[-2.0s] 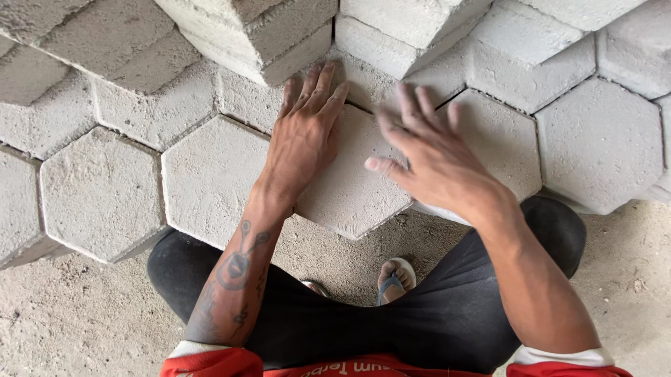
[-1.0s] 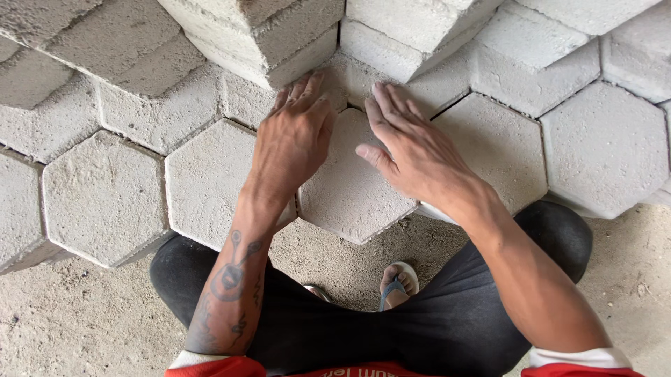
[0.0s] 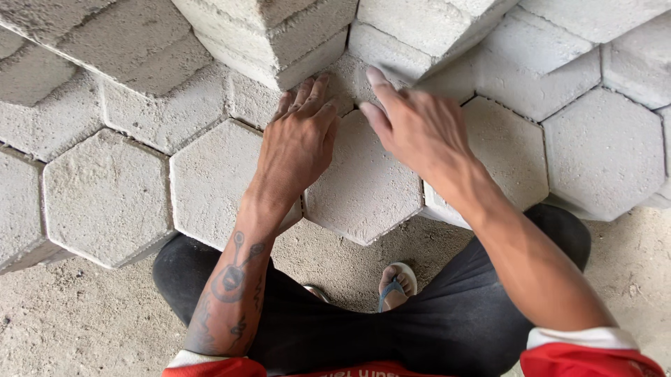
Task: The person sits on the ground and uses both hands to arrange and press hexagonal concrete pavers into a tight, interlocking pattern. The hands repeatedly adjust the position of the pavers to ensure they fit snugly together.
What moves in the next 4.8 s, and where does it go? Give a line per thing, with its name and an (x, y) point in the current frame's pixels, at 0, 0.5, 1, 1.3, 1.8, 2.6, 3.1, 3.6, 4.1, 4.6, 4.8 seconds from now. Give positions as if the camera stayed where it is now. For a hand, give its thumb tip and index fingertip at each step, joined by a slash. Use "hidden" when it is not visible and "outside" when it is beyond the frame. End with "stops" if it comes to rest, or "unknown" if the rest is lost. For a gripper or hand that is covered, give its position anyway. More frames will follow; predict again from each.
left hand: (334, 117)/(337, 104) (339, 119)/(343, 102) (337, 118)/(344, 102) (336, 120)/(343, 102) (337, 122)/(341, 97) (340, 115)/(343, 99) (348, 120)/(353, 100) (361, 126)/(369, 110) (370, 132)/(374, 122) (353, 116)/(359, 100) (348, 116)/(354, 102)
right hand: (368, 108)/(370, 80) (378, 132)/(379, 96) (387, 125)/(375, 88) (368, 136)/(353, 101) (400, 138)/(402, 99) (390, 143)/(384, 98) (397, 173)/(393, 117) (425, 169)/(416, 147) (425, 188)/(436, 177) (367, 184)/(383, 108) (351, 175)/(374, 108)

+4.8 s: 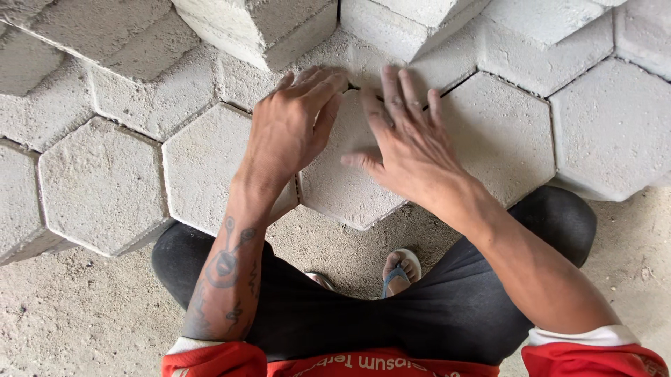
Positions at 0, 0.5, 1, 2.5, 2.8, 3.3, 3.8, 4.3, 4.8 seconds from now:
left hand: (338, 94)/(344, 79) (310, 96)/(308, 111) (281, 92)/(283, 70) (288, 94)/(285, 104) (288, 98)/(287, 100) (295, 104)/(294, 80) (296, 102)/(294, 87) (300, 100)/(296, 99) (296, 96)/(291, 100)
right hand: (345, 158)/(368, 86) (336, 117)/(337, 70) (307, 94)/(338, 101) (343, 99)/(328, 66) (324, 82)/(326, 60) (328, 78)/(330, 56) (358, 78)/(337, 48) (341, 106)/(337, 79) (362, 93)/(340, 56)

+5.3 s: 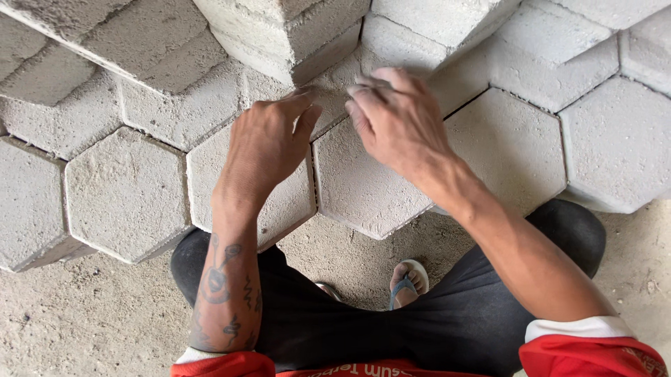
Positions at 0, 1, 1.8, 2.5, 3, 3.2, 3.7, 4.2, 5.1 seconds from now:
left hand: (316, 109)/(313, 104) (312, 103)/(310, 102) (345, 117)/(343, 115) (351, 119)/(361, 101) (345, 114)/(334, 127) (348, 121)/(339, 124) (349, 125)/(338, 122) (345, 123)/(337, 123) (367, 124)/(369, 114)
right hand: (349, 109)/(356, 89) (341, 162)/(356, 96) (385, 146)/(432, 78) (377, 176)/(403, 110) (375, 191)/(380, 117) (370, 175)/(398, 92) (381, 144)/(401, 87) (364, 194)/(374, 130) (420, 143)/(460, 81)

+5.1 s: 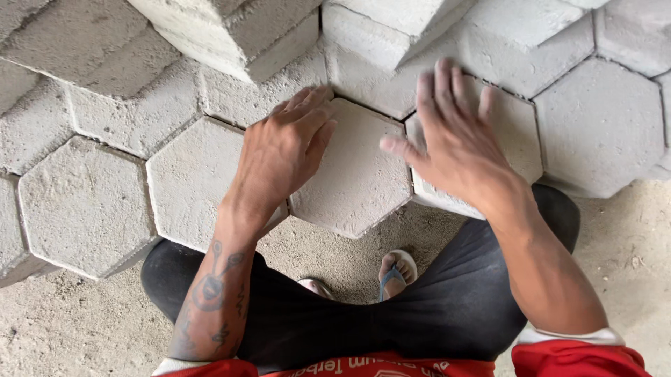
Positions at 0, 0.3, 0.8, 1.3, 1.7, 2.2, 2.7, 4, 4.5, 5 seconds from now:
left hand: (329, 121)/(332, 110) (352, 133)/(352, 122) (355, 136)/(355, 123) (352, 139)/(354, 124) (351, 139)/(348, 126) (353, 138)/(351, 126) (377, 161)/(379, 147) (318, 139)/(327, 123) (297, 153)/(294, 147) (214, 165)/(222, 149)
right hand: (385, 139)/(426, 70) (377, 171)/(380, 99) (407, 130)/(464, 68) (384, 201)/(394, 118) (401, 217)/(410, 169) (403, 203)/(406, 137) (403, 203)/(415, 176) (336, 193)/(350, 127) (344, 206)/(351, 139) (269, 190)/(302, 157)

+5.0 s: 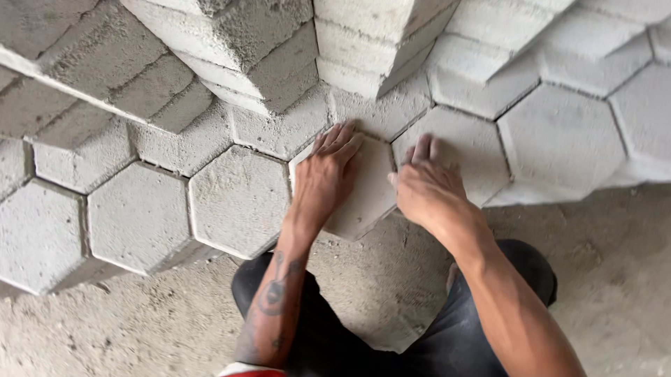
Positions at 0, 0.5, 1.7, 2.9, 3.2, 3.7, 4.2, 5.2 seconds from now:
left hand: (356, 157)/(360, 146) (355, 162)/(359, 142) (316, 135)/(319, 119) (321, 146)/(321, 130) (320, 147)/(320, 133) (320, 147)/(319, 131) (321, 149)/(320, 129) (332, 155)/(335, 134)
right hand: (392, 179)/(413, 154) (394, 185)/(410, 158) (391, 99)/(409, 72) (352, 150)/(371, 108) (361, 149)/(369, 105) (360, 171)/(363, 137) (374, 174)/(389, 134) (385, 208)/(393, 148)

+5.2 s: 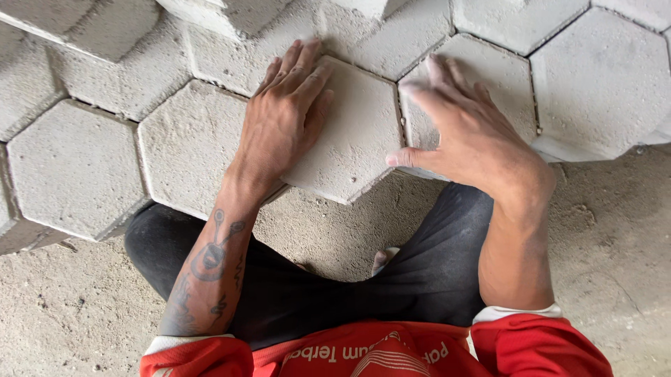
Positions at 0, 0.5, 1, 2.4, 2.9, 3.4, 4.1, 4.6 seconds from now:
left hand: (327, 92)/(330, 63) (341, 103)/(346, 83) (316, 79)/(315, 45) (206, 60)/(216, 71) (233, 71)/(239, 64) (221, 67)/(229, 58) (219, 87)/(215, 41) (211, 96)/(205, 40)
right hand: (392, 164)/(406, 86) (409, 110)/(406, 73) (353, 107)/(388, 27) (275, 49)/(275, 4) (273, 58)/(311, 21) (259, 69)/(274, 16) (274, 59)/(280, 5) (258, 88)/(257, 61)

